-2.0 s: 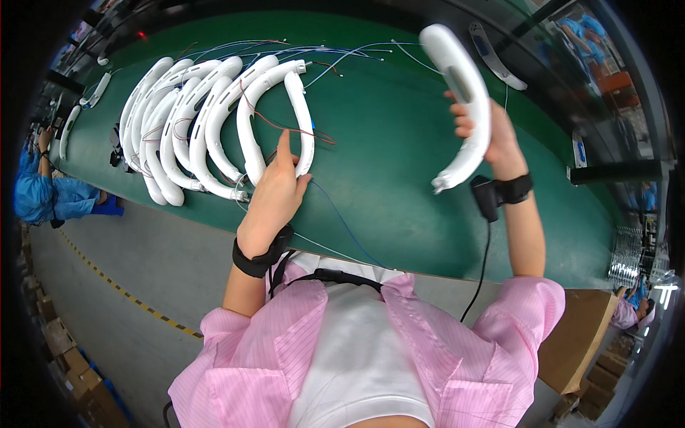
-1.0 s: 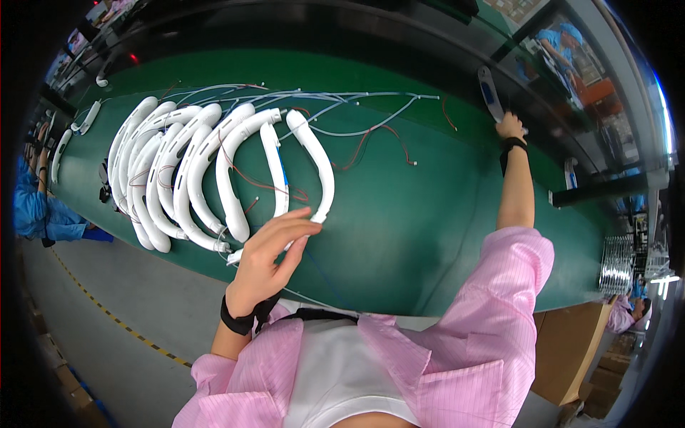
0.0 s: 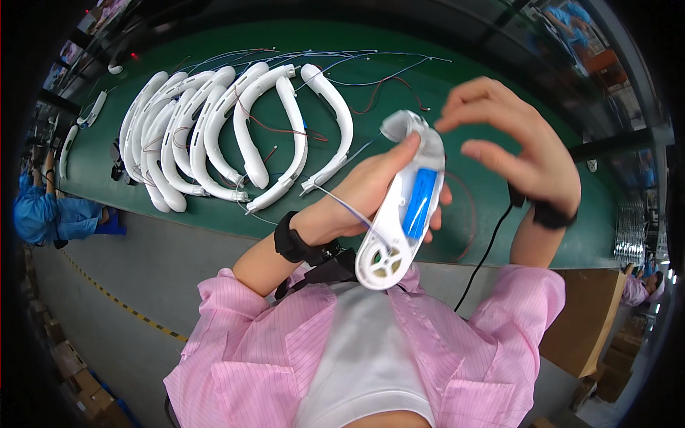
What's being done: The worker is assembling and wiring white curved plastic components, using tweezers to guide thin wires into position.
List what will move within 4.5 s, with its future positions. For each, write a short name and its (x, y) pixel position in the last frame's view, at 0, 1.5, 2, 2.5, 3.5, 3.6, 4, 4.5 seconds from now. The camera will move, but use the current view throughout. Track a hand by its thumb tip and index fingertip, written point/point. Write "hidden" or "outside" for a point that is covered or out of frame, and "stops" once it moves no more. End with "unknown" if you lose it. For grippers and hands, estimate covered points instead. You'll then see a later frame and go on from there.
white curved housing with blue battery: (410, 198) (403, 114) (406, 113) (398, 130) (370, 138) (371, 137) (457, 177) (450, 177)
left hand: (406, 130)/(443, 169) (391, 154)/(424, 92) (414, 183)/(434, 111) (436, 208)/(447, 130) (443, 213)/(448, 147) (444, 213)/(449, 149) (430, 216)/(462, 193) (418, 236)/(449, 205)
right hand: (460, 171)/(445, 136) (468, 236)/(457, 229) (466, 235)/(453, 228) (475, 247)/(456, 248) (444, 188)/(447, 181) (447, 195)/(451, 186) (514, 136)/(486, 147) (464, 102)/(444, 115)

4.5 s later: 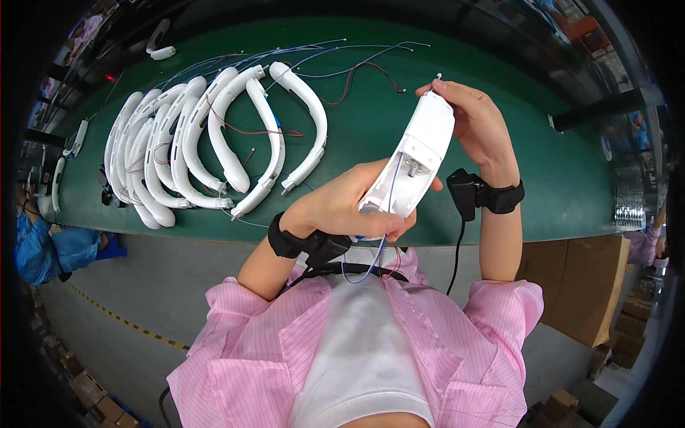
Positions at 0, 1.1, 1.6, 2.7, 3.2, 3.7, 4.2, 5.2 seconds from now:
white curved housing with blue battery: (414, 158) (369, 152) (359, 148) hidden (373, 151) (357, 132) (366, 133) (403, 175)
left hand: (403, 224)/(435, 187) (350, 100)/(405, 119) (351, 133)/(387, 121) unknown
right hand: (441, 78)/(422, 94) (543, 233)/(505, 191) (447, 204)/(441, 196) (439, 217)/(452, 209) (442, 213)/(453, 204) (425, 201)/(432, 197) (426, 199)/(433, 188) (458, 82)/(441, 86)

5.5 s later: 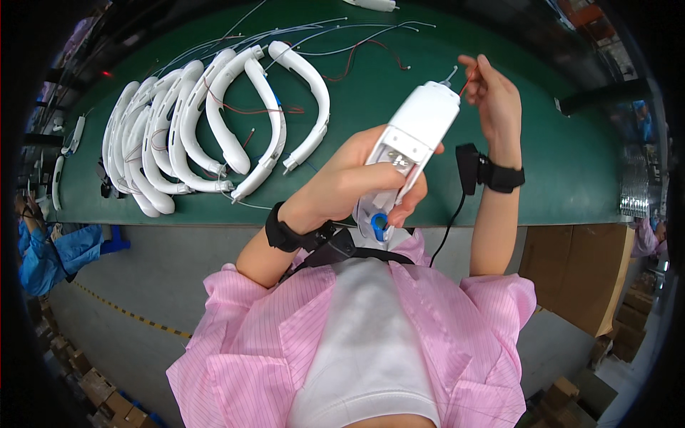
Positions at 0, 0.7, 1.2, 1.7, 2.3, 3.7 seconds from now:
white curved housing with blue battery: (407, 150) (469, 47) (483, 36) stops
white curved housing with blue battery: (370, 3) (370, 3) outside outside (393, 190) (347, 120)
left hand: (401, 180)/(435, 144) (338, 145)/(341, 85) (314, 158)/(330, 116) (243, 132)/(268, 122) (426, 121)/(441, 163) (354, 123)/(391, 114)
right hand: (487, 59)/(468, 60) (481, 76)/(483, 72) (408, 17)/(415, 7) (466, 38)/(455, 23) (461, 124)/(431, 91) (473, 159)/(467, 141)

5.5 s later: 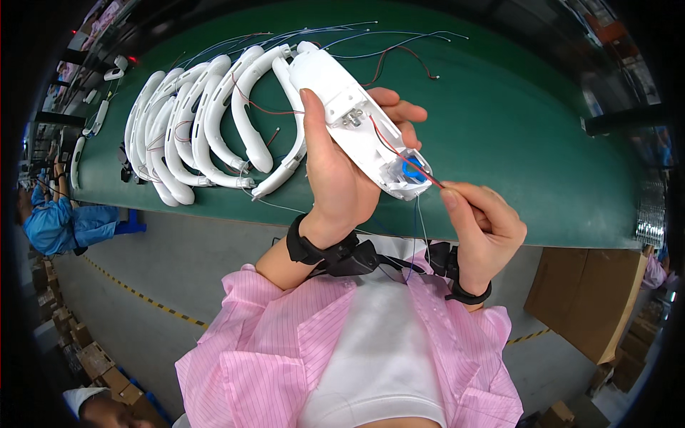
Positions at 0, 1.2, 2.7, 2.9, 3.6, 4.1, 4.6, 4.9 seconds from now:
white curved housing with blue battery: (355, 120) (370, 125) (429, 160) (425, 156) (379, 134) (342, 90) (360, 90) (370, 97)
left hand: (299, 94)/(388, 93) (380, 155)/(423, 102) (427, 205)/(442, 139) (428, 203)/(441, 136) (380, 91)/(417, 91) (288, 33)/(335, 31) (286, 63)/(379, 56) (326, 78)/(398, 72)
right hand: (445, 194)/(451, 180) (428, 158)/(434, 149) (481, 75)/(459, 83) (479, 86)/(464, 102) (515, 80)/(506, 74) (401, 221)/(387, 199) (585, 170)/(563, 142) (468, 198)/(449, 191)

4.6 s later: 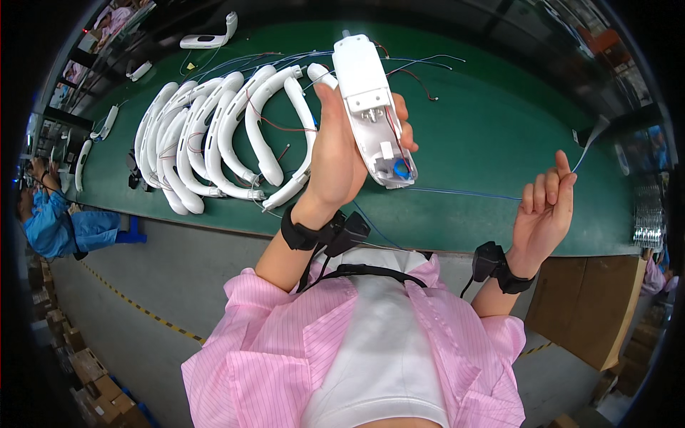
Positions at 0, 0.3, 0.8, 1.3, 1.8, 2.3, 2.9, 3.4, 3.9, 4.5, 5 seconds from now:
white curved housing with blue battery: (372, 110) (380, 117) (387, 130) (388, 128) (382, 125) (383, 128) (393, 134) (463, 196) (426, 163) (445, 102) (497, 43)
left hand: (310, 83)/(389, 80) (343, 98)/(405, 95) (335, 97)/(405, 98) (340, 97)/(411, 102) (331, 99)/(402, 99) (366, 146)/(415, 113) (393, 164)/(421, 122) (437, 237)/(473, 172) (418, 174)/(458, 139) (366, 110)/(377, 82) (363, 143)/(380, 110)
right hand: (575, 178)/(554, 154) (468, 207)/(450, 202) (433, 234)/(419, 234) (434, 236)/(417, 239) (442, 219)/(423, 227) (428, 191)/(422, 194) (433, 206)/(445, 196) (511, 113)/(488, 112) (526, 85)/(516, 78) (462, 166)/(469, 147) (492, 55)/(509, 47)

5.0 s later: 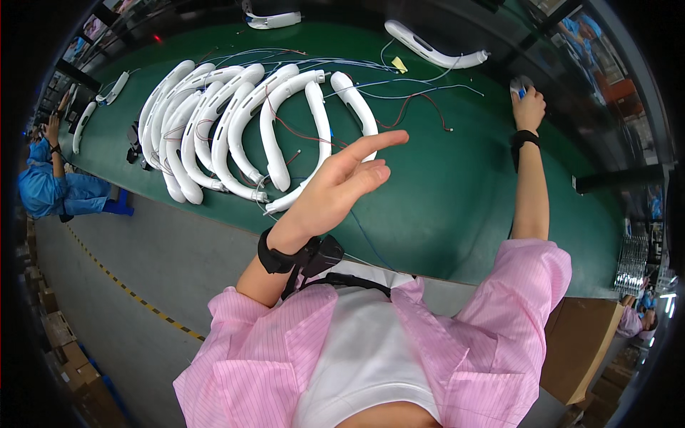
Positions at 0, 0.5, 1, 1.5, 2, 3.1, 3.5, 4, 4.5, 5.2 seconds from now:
white curved housing with blue battery: (521, 88) (580, 189) (580, 189) (580, 189) (580, 189) (580, 189) (580, 189) (580, 189) hidden hidden
white curved housing with blue battery: (433, 55) (456, 45) (517, 128) (450, 170) (441, 179) (431, 152) (412, 151) (408, 148) (422, 146) (452, 172)
left hand: (383, 170)/(402, 137) (391, 162)/(411, 135) (395, 81)/(427, 96) (472, 178)/(475, 134) (455, 156)/(464, 140) (462, 183)/(462, 179) (400, 138)/(460, 153) (403, 146)/(459, 150) (438, 171)/(473, 170) (459, 210)/(482, 199)
right hand: (509, 91)/(527, 86) (491, 51)/(500, 46) (586, 114)/(593, 95) (518, 137)/(519, 125) (567, 163)/(551, 141) (494, 222)/(494, 213) (464, 220)/(465, 225) (462, 218)/(463, 221) (467, 207)/(470, 204) (468, 220)/(468, 217)

